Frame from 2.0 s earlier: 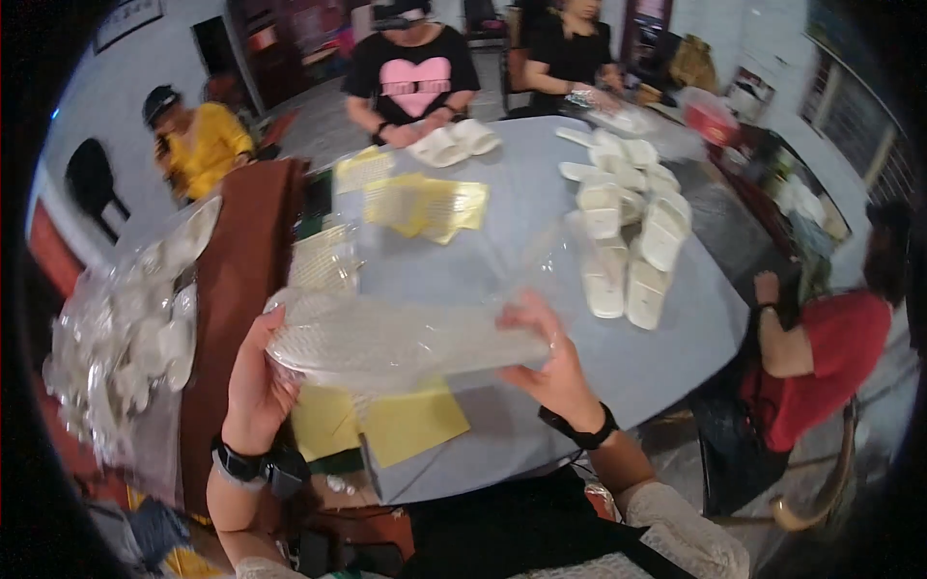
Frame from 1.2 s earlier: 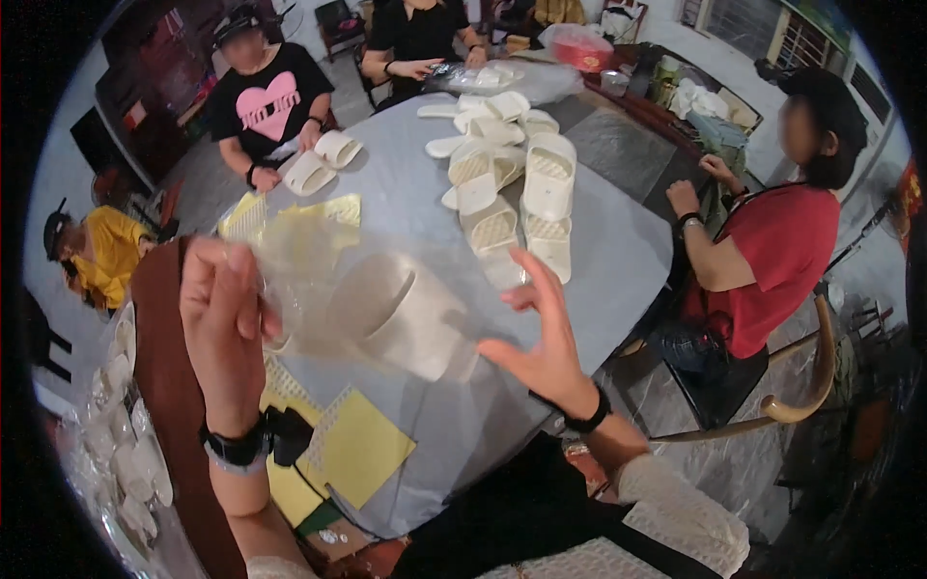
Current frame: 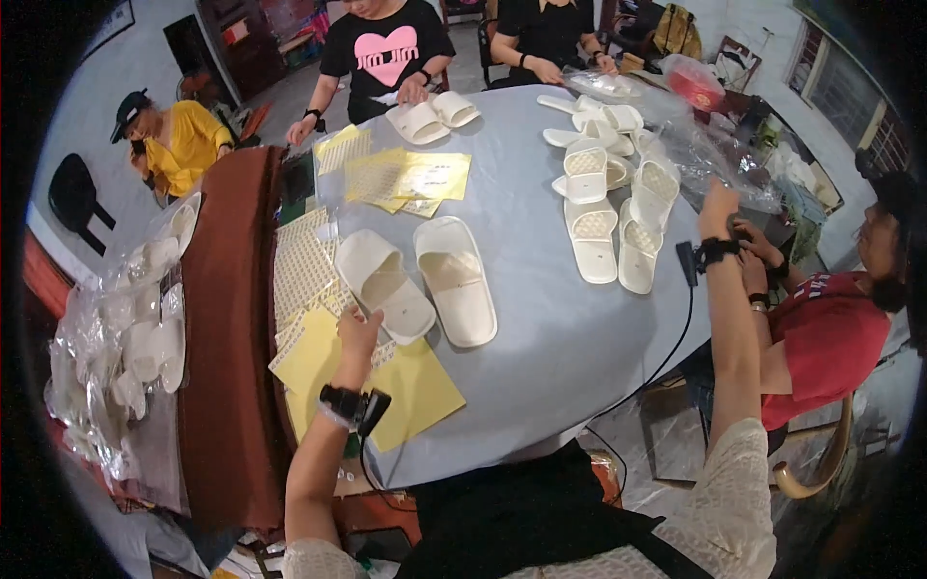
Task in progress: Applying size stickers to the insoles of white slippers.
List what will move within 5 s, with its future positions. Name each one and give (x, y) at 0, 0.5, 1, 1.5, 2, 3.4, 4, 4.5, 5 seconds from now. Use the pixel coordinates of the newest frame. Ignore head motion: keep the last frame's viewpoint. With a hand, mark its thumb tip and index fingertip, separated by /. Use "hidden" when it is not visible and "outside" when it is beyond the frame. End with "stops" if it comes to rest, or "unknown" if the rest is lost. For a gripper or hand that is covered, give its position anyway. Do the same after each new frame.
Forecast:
white slipper: (384, 285) (368, 283) (406, 292) (481, 331) stops
white slipper: (455, 279) (444, 282) (512, 270) (558, 329) stops
clear plastic bag: (713, 159) (736, 181) (736, 181) hidden hidden hidden hidden hidden hidden
yellow size 43 sticker sheet: (309, 359) (309, 359) (309, 359) (309, 359) (309, 359) (327, 405) (435, 421) (442, 424) (441, 413)
left hand: (386, 312)/(366, 308) (402, 310)/(389, 308) (413, 321)/(395, 316) (480, 429)/(465, 409) (366, 423)/(337, 406) (316, 448)/(298, 421) (408, 429)/(393, 402) (420, 438)/(408, 415) (397, 437)/(402, 425)
right hand: (709, 182)/(725, 175) (450, 295)/(481, 263) (506, 275)/(512, 262) (585, 361)/(600, 326) (533, 385)/(559, 337) (489, 421)/(490, 366) (474, 412)/(472, 385) (409, 429)/(405, 413) (411, 427)/(408, 415)

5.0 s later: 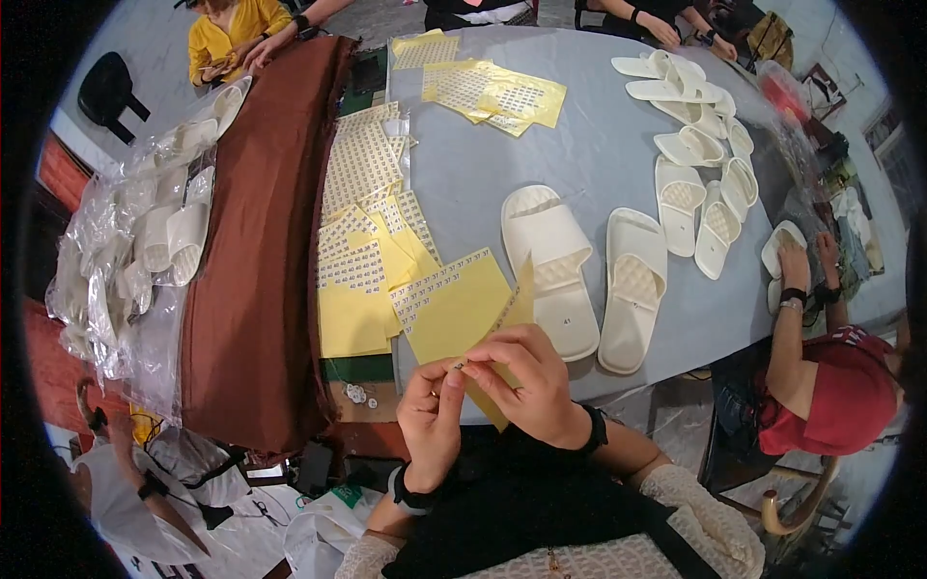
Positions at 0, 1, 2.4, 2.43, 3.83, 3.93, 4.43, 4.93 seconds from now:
yellow size 43 sticker sheet: (500, 355) (500, 347) (444, 360) (447, 361) (470, 387) (486, 385) (524, 402) (536, 397)
left hand: (452, 377)/(458, 363) (456, 379)/(465, 364) (365, 354)/(375, 353) (368, 351)/(377, 351) (418, 381)/(414, 362) (403, 374)/(380, 354) (503, 355)/(503, 348) (504, 366)/(507, 358)
right hand: (472, 368)/(477, 354) (471, 375)/(480, 360) (575, 321)/(578, 317) (576, 320)/(578, 317) (513, 350)/(516, 313) (515, 353)/(519, 314) (546, 360)/(554, 341) (523, 365)/(527, 354)

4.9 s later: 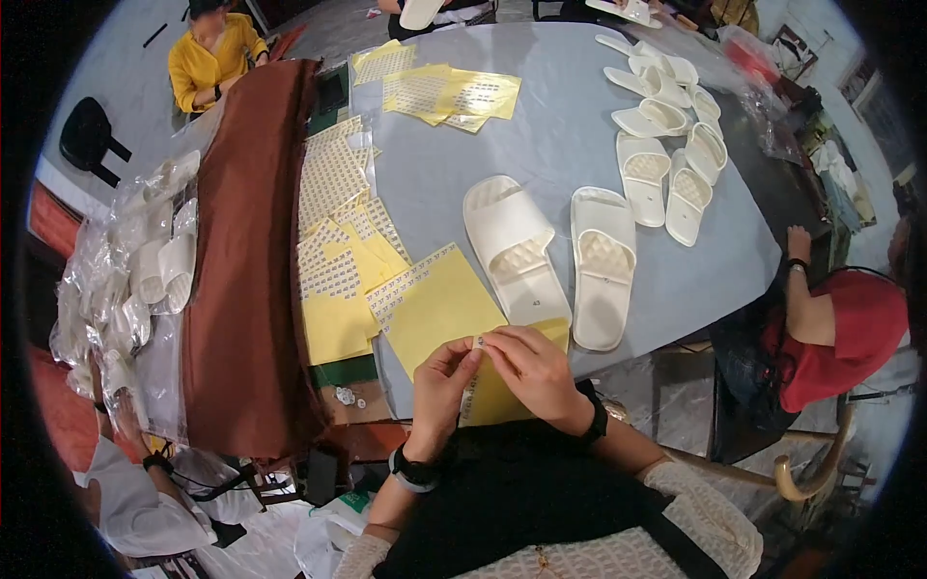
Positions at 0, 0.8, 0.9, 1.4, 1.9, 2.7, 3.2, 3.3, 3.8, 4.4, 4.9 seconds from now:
white slipper: (516, 255) (516, 255) (516, 255) (516, 255) (516, 255) (516, 255) (496, 247) (508, 244) (634, 185) (645, 185) (645, 185)
white slipper: (603, 268) (603, 268) (603, 268) (603, 268) (603, 268) (603, 268) (564, 229) (568, 226) (688, 219) (696, 228) (696, 228)
yellow size 43 sticker sheet: (507, 379) (512, 393) (514, 381) (483, 387) (484, 388) (483, 385) (477, 382) (474, 381) (467, 374) (461, 381) (469, 379)
left hand: (477, 353)/(480, 345) (492, 363)/(474, 341) (468, 362)/(452, 343) (436, 353)/(428, 342) (436, 354)/(429, 344) (435, 354)/(429, 345) (430, 354)/(424, 346) (428, 353)/(422, 345) (421, 346)/(416, 339) (420, 349)/(410, 341) (422, 354)/(411, 347)
right hand: (493, 350)/(495, 338) (529, 344)/(527, 338) (570, 320)/(568, 314) (619, 283)/(621, 282) (605, 293)/(608, 291) (592, 310)/(594, 287) (497, 246)/(512, 225) (506, 244)/(518, 224) (638, 179)/(651, 180) (588, 304)/(592, 287) (594, 310)/(595, 296)

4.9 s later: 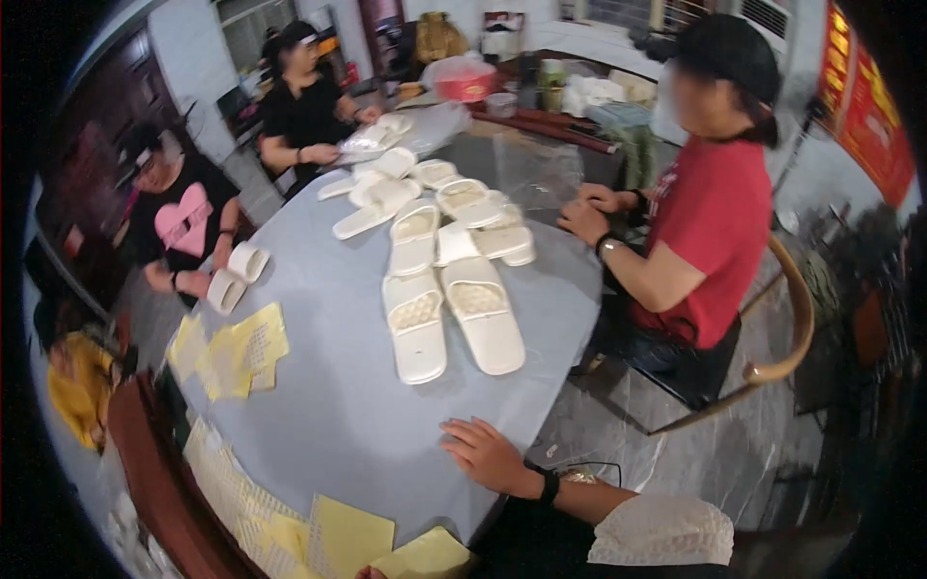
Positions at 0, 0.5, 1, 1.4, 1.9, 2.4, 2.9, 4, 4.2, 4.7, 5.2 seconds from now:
yellow size 43 sticker sheet: (424, 559) (423, 559) (343, 554) (365, 553) stops
white slipper: hidden hidden hidden hidden hidden outside hidden (329, 538) stops
clear plastic bag: hidden hidden hidden hidden hidden outside hidden hidden hidden (224, 494) (574, 161)
left hand: (374, 568)/(366, 565) (369, 569)/(364, 567) (285, 526)/(276, 514) outside outside outside unknown
right hand: (458, 454)/(449, 444) (465, 456)/(456, 449) (456, 442)/(447, 434) (420, 538)/(398, 521) (429, 518)/(411, 502) (435, 531)/(413, 527) (431, 535)/(412, 532) (392, 511)/(373, 482) (352, 531)/(316, 496) (292, 462)/(278, 458) (453, 298)/(444, 292)

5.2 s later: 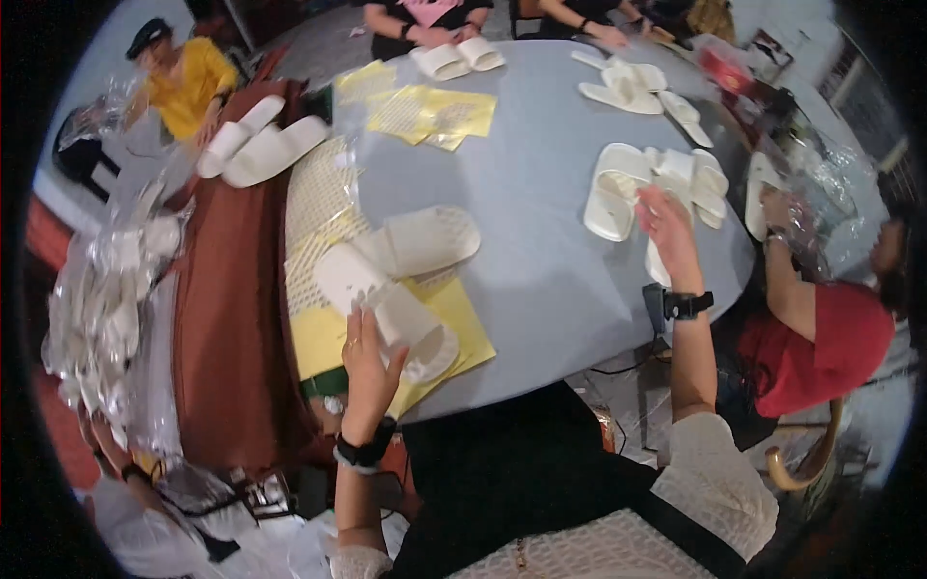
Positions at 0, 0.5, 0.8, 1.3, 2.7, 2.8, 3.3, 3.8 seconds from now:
yellow size 43 sticker sheet: (416, 352) (416, 352) (416, 352) (416, 352) (416, 352) (416, 352) (401, 354) (308, 380)
white slipper: (384, 310) (384, 310) (384, 314) (397, 215) (546, 249) stops
white slipper: (417, 243) (420, 241) (429, 273) (461, 265) (471, 270) stops
left hand: (402, 351)/(370, 312) (440, 399)/(412, 370) (442, 397)/(413, 371) (445, 396)/(415, 373) (405, 390)/(354, 375) (407, 392)/(355, 377) (378, 389)/(354, 378) (307, 426)/(309, 417)
right hand: (658, 200)/(649, 192) (412, 272)/(394, 272) (422, 288)/(396, 288) (440, 225)/(444, 217) (513, 350)/(517, 305) (512, 351)/(515, 308) (490, 385)/(480, 359) (501, 388)/(493, 357)

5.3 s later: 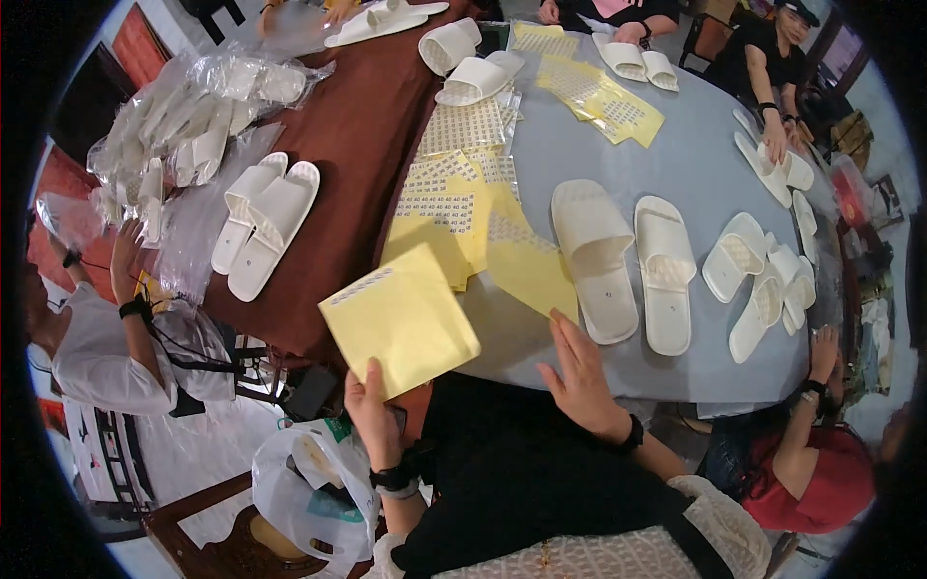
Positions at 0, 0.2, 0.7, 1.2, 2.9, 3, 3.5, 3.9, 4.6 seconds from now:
yellow size 43 sticker sheet: (400, 321) (350, 316) (397, 317) (514, 339) (576, 368) (581, 372) (523, 349) (488, 292) (488, 292)
yellow size 37 sticker sheet: (527, 263) (515, 234) (472, 272) (498, 260) stops
left hand: (370, 363)/(374, 355) (329, 370)/(332, 352) (370, 360)/(375, 347) (477, 368)/(454, 342) (542, 355)/(546, 344) (548, 362)/(552, 349) (489, 317)/(500, 309) (499, 312)/(509, 277) (584, 343)/(597, 311)
right hand: (544, 368)/(558, 321) (529, 355)/(542, 305) (513, 345)/(499, 326) (572, 357)/(570, 340) (554, 349)/(568, 342) (558, 353)/(572, 348) (603, 336)/(605, 335) (627, 306)/(612, 311) (610, 309)/(601, 304)

